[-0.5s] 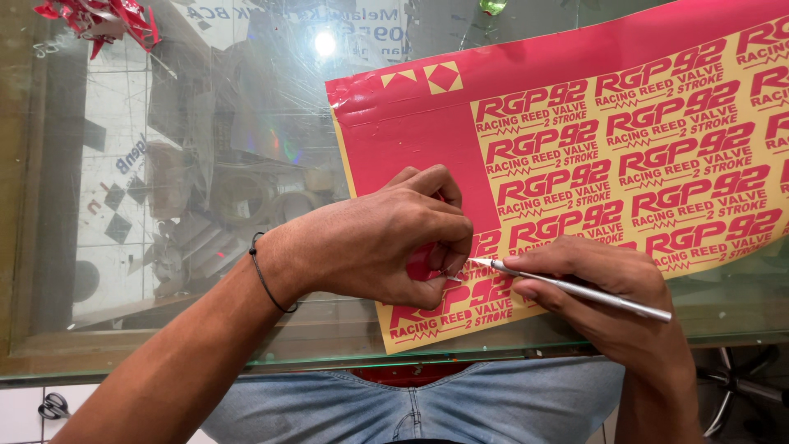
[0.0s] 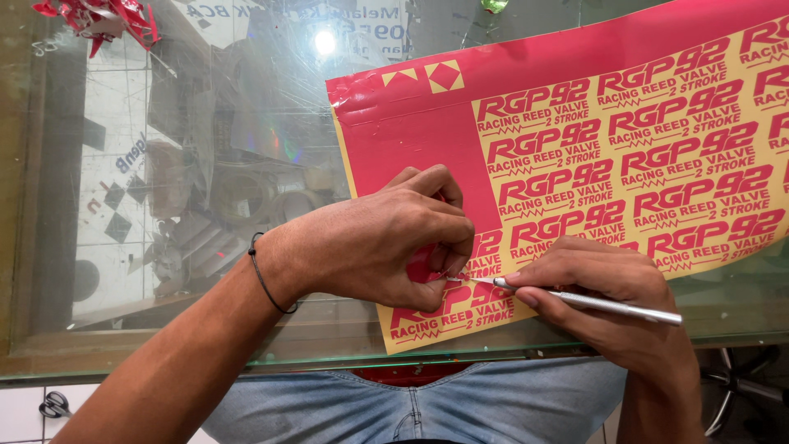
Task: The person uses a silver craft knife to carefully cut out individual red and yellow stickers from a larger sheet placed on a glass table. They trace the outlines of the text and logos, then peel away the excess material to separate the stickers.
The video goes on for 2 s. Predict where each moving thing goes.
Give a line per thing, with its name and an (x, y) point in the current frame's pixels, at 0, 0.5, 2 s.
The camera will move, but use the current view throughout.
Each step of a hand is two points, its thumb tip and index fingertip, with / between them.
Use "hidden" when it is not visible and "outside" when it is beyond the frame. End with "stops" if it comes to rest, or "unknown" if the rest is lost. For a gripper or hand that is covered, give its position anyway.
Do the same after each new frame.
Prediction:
left hand: (433, 289)/(435, 280) (431, 291)/(433, 278) (433, 280)/(444, 265)
right hand: (520, 293)/(513, 286) (518, 295)/(509, 286) (507, 278)/(499, 259)

